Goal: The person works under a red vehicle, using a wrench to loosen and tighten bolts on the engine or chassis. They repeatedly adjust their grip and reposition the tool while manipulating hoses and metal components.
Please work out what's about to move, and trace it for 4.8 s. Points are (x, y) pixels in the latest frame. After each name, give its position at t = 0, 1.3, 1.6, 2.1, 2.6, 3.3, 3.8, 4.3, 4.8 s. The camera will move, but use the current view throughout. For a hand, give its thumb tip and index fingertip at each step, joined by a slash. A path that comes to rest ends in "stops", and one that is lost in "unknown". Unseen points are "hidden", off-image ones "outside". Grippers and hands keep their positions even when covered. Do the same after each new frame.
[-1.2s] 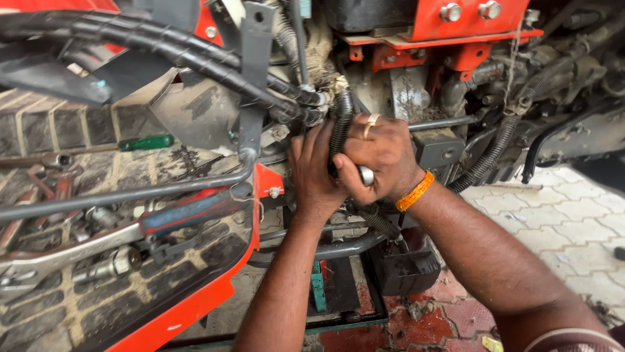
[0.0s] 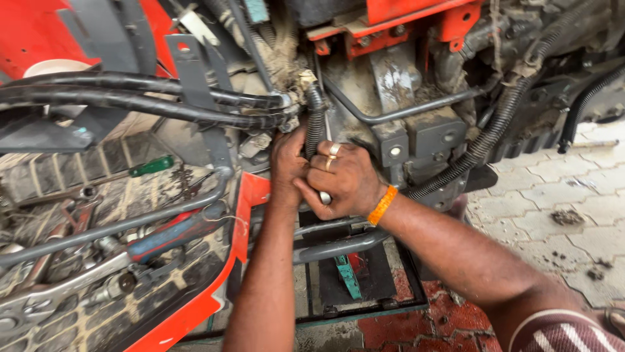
silver ring wrench: (327, 137) (326, 95) (356, 115) (347, 135) (337, 134) (329, 130) (332, 132) (297, 3) (367, 115)
black corrugated hose: (314, 125) (316, 123) (320, 123) (314, 126) (313, 128) (314, 123) (321, 120) (321, 120) (325, 117)
left hand: (325, 143)/(317, 120) (322, 151)/(318, 136) (322, 149)/(316, 144) (319, 152)/(318, 136) (321, 153)/(322, 128) (327, 154)/(325, 143) (333, 142)/(329, 138) (333, 144)/(326, 145) (331, 145)/(325, 137)
right hand: (302, 179)/(320, 183) (305, 113)/(349, 132) (372, 159)/(393, 176) (343, 187)/(364, 195) (328, 187)/(342, 192) (320, 189)/(315, 185) (316, 162)/(326, 177) (280, 8)/(292, 6) (407, 160)/(438, 178)

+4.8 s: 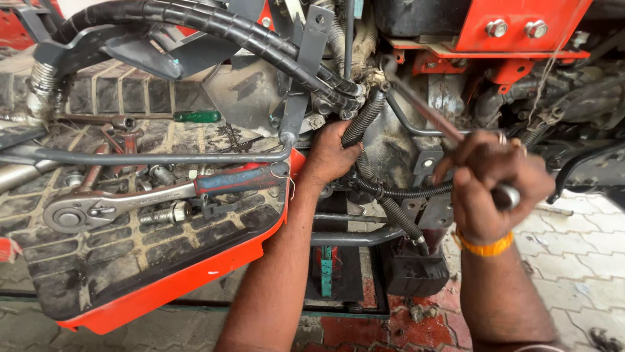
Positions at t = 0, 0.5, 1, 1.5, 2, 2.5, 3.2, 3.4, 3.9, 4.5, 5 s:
silver ring wrench: (441, 125) (406, 124) (372, 128) (381, 140) (411, 72) (407, 124) (377, 130) (369, 125) (374, 124) (404, 84) (407, 138)
black corrugated hose: (363, 119) (359, 120) (352, 123) (354, 120) (344, 133) (352, 121) (345, 121) (343, 121) (347, 124) (342, 137) (376, 115)
left hand: (361, 146)/(357, 138) (356, 148)/(354, 139) (352, 151)/(354, 144) (356, 148)/(359, 140) (354, 148)/(351, 142) (353, 147)/(350, 141) (348, 150)/(358, 129) (352, 150)/(354, 139) (352, 152)/(354, 144) (355, 146)/(354, 139) (364, 144)/(367, 123)
right hand: (467, 169)/(486, 190) (402, 169)/(411, 178) (350, 180)/(350, 178) (362, 133)/(373, 143) (394, 76)/(408, 84) (405, 165)/(422, 183) (361, 188)/(372, 185) (346, 178)/(348, 175) (346, 175)/(356, 175) (389, 78)/(405, 84) (402, 176)/(416, 188)

